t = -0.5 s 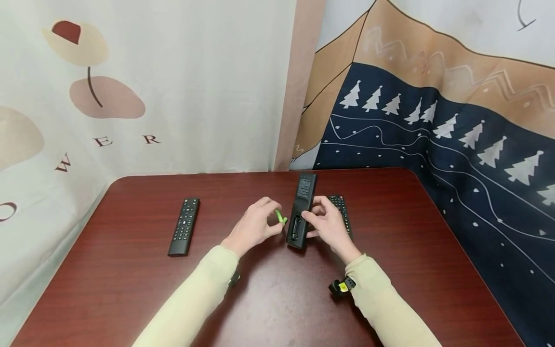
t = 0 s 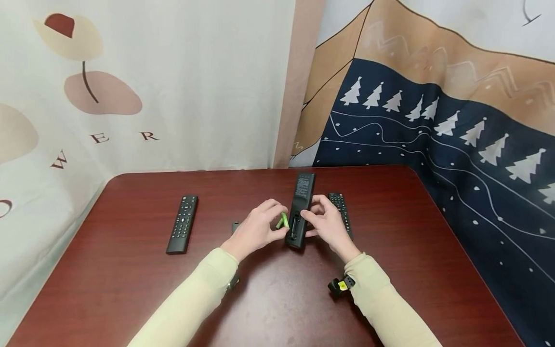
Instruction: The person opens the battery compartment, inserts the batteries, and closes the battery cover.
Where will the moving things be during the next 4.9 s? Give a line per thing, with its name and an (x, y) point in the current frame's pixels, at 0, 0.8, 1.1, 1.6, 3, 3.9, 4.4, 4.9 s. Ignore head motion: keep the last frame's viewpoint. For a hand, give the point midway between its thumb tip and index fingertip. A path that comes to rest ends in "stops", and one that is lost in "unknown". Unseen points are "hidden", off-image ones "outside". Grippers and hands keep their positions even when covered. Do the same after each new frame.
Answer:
green battery: (285, 221) (289, 226) (290, 227) (293, 229) (296, 228) (297, 223) stops
left hand: (279, 221) (284, 228) (285, 229) (289, 233) (291, 237) (289, 234) (286, 229) (281, 226)

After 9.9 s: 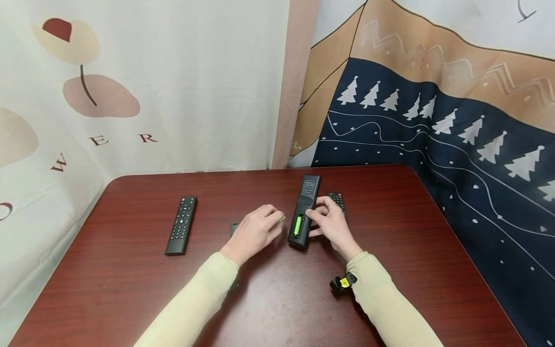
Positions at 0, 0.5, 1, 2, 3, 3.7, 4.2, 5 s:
green battery: (283, 220) (290, 220) (295, 226) (300, 223) (299, 224) (298, 226) (296, 229) (294, 229)
left hand: (274, 223) (281, 224) (285, 227) (291, 235) (290, 232) (289, 233) (289, 232) (280, 234)

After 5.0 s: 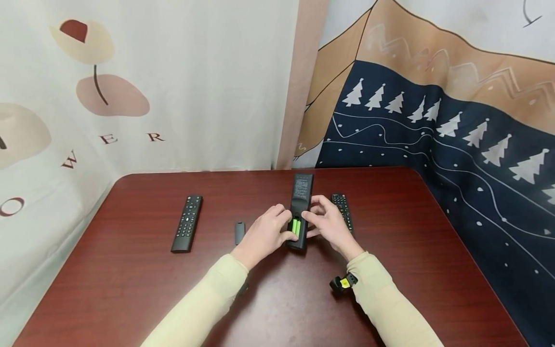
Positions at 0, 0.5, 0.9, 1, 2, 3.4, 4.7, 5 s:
black battery cover: (240, 233) (240, 233) (240, 233) (240, 233) (240, 233) (239, 234) (249, 235) (254, 234)
left hand: (285, 233) (276, 233) (266, 233) (263, 233) (240, 236) (236, 236) (246, 235) (250, 235)

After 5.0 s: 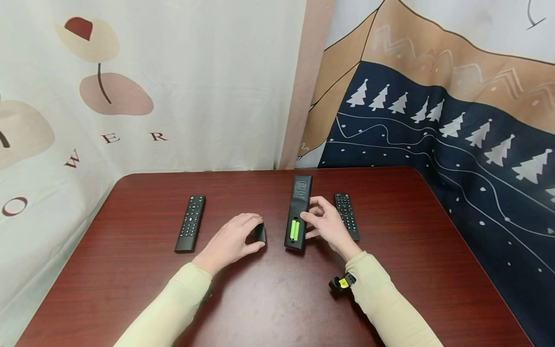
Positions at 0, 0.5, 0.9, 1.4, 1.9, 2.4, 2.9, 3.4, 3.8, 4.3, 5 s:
black battery cover: (260, 233) (267, 231) (273, 230) (281, 229) (287, 229) (288, 229) (291, 231) stops
left hand: (255, 234) (261, 232) (268, 230) (277, 230) (282, 231) (284, 231) (285, 235) (286, 239) (286, 239) (287, 235) (289, 233)

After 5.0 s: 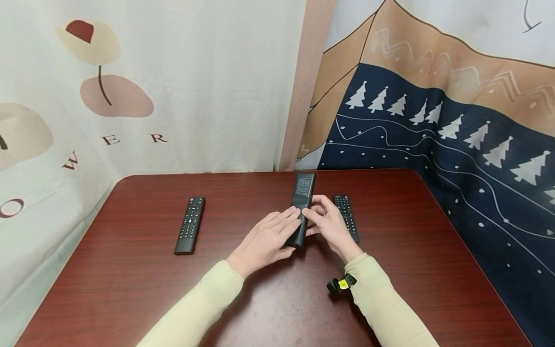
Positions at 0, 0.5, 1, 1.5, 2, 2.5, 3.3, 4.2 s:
black remote with battery compartment: (301, 209) (304, 207) (305, 207) (305, 207) (306, 207) (308, 208) (319, 209) (335, 210)
left hand: (289, 234) (291, 234) (292, 233) (294, 232) (295, 234) (294, 237) (281, 232) (262, 228)
right hand: (297, 206) (298, 205) (300, 203) (301, 201) (302, 202) (304, 204) (312, 206) (328, 207)

